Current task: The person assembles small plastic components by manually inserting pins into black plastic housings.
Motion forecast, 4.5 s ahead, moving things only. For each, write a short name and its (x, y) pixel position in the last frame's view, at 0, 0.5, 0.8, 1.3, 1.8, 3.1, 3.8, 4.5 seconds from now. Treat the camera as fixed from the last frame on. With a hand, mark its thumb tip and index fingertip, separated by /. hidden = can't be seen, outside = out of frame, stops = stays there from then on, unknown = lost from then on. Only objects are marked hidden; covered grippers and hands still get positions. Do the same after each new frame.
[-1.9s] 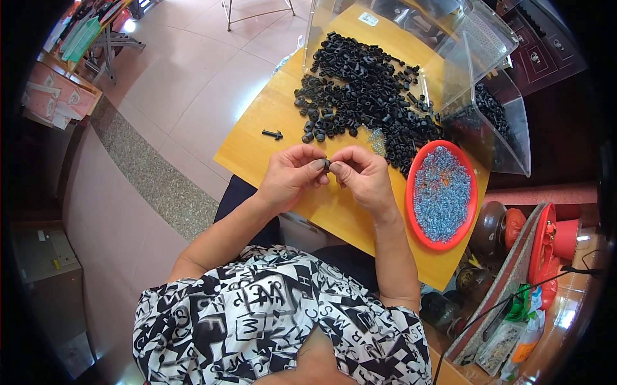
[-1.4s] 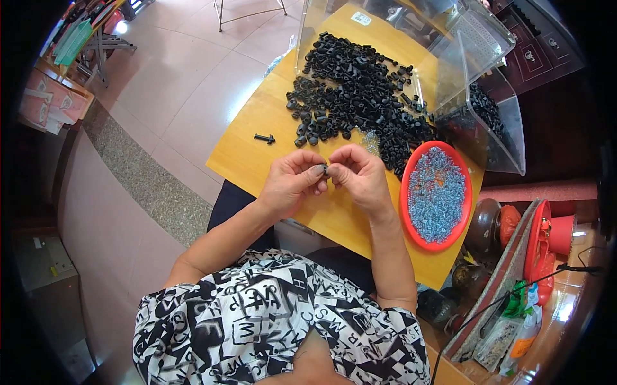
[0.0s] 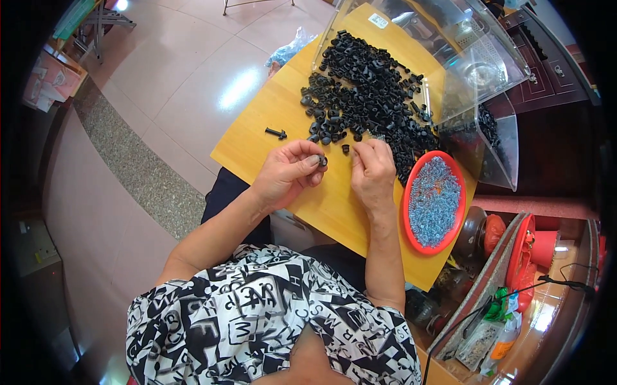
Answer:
black plastic housing: (322, 161) (324, 161) (324, 158) (327, 164) (330, 174) (332, 183) hidden hidden
small black plastic plunger: (345, 149) (344, 156) (343, 160) (341, 167) (336, 173) (336, 184) hidden hidden
left hand: (314, 158)/(320, 153) (315, 159)/(325, 151) (314, 158)/(323, 153) (322, 164)/(328, 157) (328, 175)/(332, 170) (328, 184)/(331, 182) (289, 331)/(307, 327) (229, 356)/(235, 354)
right hand: (354, 154)/(355, 148) (346, 158)/(348, 154) (348, 160)/(348, 156) (345, 168)/(343, 159) (340, 175)/(337, 172) (337, 185)/(335, 183) (504, 152)/(491, 145) (349, 144)/(351, 131)

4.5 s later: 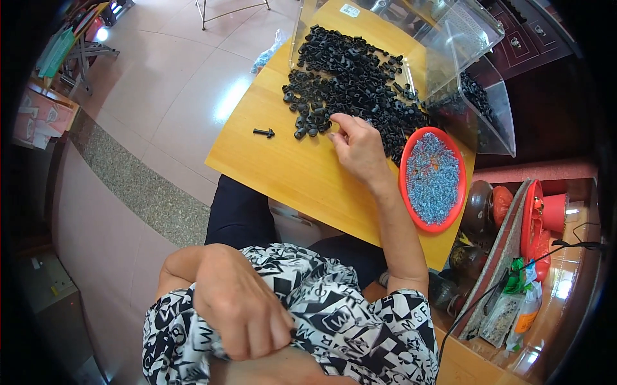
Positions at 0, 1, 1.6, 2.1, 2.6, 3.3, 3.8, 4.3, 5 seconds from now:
left hand: (235, 352)/(242, 351) (318, 163)/(320, 157) (321, 160)/(322, 153) unknown
right hand: (336, 133)/(337, 120) (374, 143)/(375, 139) (360, 138)/(356, 125) (362, 158)/(364, 144) (355, 167)/(356, 157) (345, 164)/(344, 158) (340, 148)/(343, 137) (325, 127)/(330, 119) (360, 155)/(358, 149)

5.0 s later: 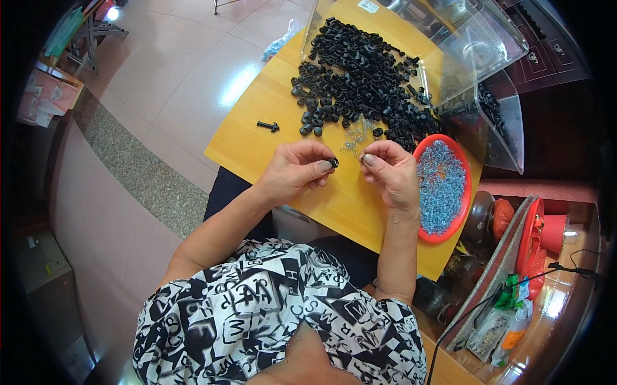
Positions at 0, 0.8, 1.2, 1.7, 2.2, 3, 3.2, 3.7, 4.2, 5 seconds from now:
black plastic housing: (333, 163) (334, 173) (336, 179) (340, 177) hidden hidden hidden hidden hidden hidden
small black plastic plunger: (363, 158) (340, 173) (342, 180) hidden hidden hidden hidden hidden hidden hidden
black plastic housing: hidden hidden hidden hidden hidden (331, 154) (333, 163) (314, 141) (319, 152) (324, 154)
left hand: (329, 164)/(334, 159) (329, 175)/(335, 171) (328, 180)/(333, 176) (335, 182)/(340, 178) (328, 179)/(331, 168) (328, 157)/(331, 151) (334, 166)/(335, 162) (305, 140)/(311, 136) (314, 151)/(321, 142) (319, 155)/(323, 146)
right hand: (367, 158)/(366, 152) (344, 175)/(344, 173) (342, 181)/(341, 177) (346, 179)/(347, 177) (445, 135)/(437, 136) (365, 164)/(367, 161) (359, 162)/(363, 154) (318, 199)/(322, 184) (353, 191)/(351, 183) (376, 127)/(376, 128)

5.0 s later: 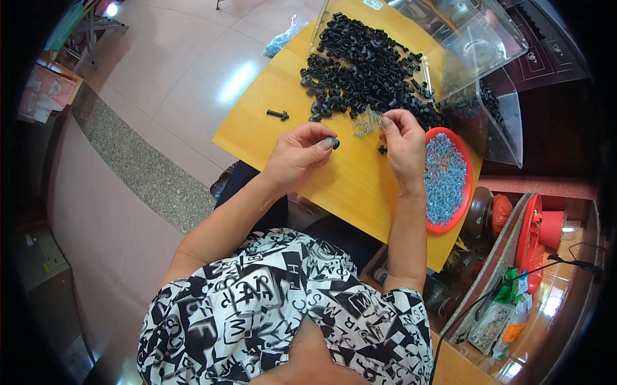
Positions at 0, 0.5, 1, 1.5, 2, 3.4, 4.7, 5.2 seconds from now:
black plastic housing: (334, 142) (335, 141) (336, 144) (317, 126) (324, 132) (328, 138) (342, 156) (343, 163)
left hand: (328, 144)/(333, 135) (329, 142)/(333, 137) (332, 146)/(335, 140) (309, 129)/(313, 120) (314, 134)/(321, 127) (321, 138)/(328, 134) (338, 157)/(342, 151) (340, 163)/(342, 160)
right hand: (383, 119)/(382, 119) (361, 139)/(361, 134) (344, 151)/(348, 142) (329, 160)/(332, 156) (352, 162)/(346, 152) (363, 111)/(362, 106) (353, 159)/(354, 157) (351, 166)/(352, 164)

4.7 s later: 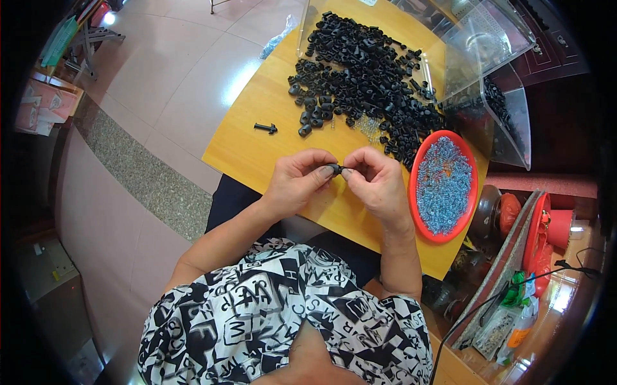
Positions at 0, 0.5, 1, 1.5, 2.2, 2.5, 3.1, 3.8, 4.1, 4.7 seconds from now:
black plastic housing: hidden hidden hidden hidden hidden hidden hidden (324, 138) (328, 141) (328, 152)
left hand: (330, 169)/(335, 163) (333, 175)/(335, 172) (334, 177)/(339, 172) (332, 177)/(334, 167) (323, 169)/(325, 161) (318, 120)/(325, 111) (333, 112)/(342, 108) (318, 131)/(321, 128) (322, 135)/(326, 130) (322, 146)/(326, 145)
right hand: (346, 172)/(347, 169) (345, 178)/(346, 176) (339, 180)/(340, 172) (440, 130)/(437, 129) (331, 126)/(339, 125) (339, 127)/(345, 128) (364, 122)/(361, 125) (333, 148)/(336, 149) (335, 148)/(338, 151) (401, 128)/(403, 126)

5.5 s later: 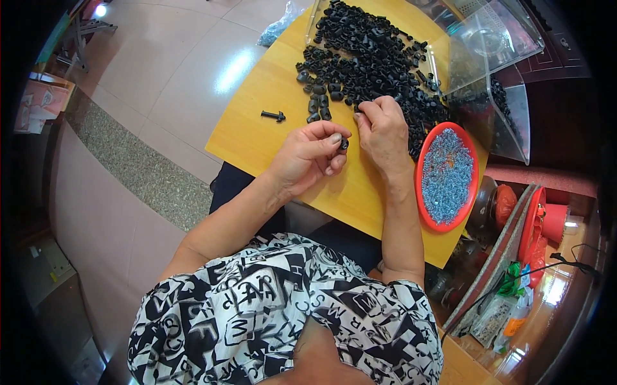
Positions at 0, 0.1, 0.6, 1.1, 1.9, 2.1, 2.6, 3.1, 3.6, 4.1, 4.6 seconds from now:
small black plastic plunger: hidden hidden (365, 133) (352, 142) (353, 147) (354, 147) (352, 147) (347, 136) (351, 134) (349, 139) (344, 141)
left hand: (335, 138)/(346, 134) (336, 137)/(347, 133) (337, 134)/(345, 128) (341, 139)/(348, 133) (347, 146)/(353, 144) (344, 143)/(348, 142) (345, 142)/(349, 141) (340, 134)/(345, 128) (338, 136)/(344, 130) (338, 136)/(343, 130) (338, 140)/(344, 135)
right hand: (361, 117)/(365, 110) (362, 116)/(364, 110) (371, 134)/(370, 126) (356, 144)/(357, 141) (356, 148)/(353, 141) (353, 149)/(352, 144) (356, 147)/(351, 140) (350, 138)/(350, 136) (357, 135)/(354, 133) (353, 140)/(352, 140) (348, 141)/(347, 142)

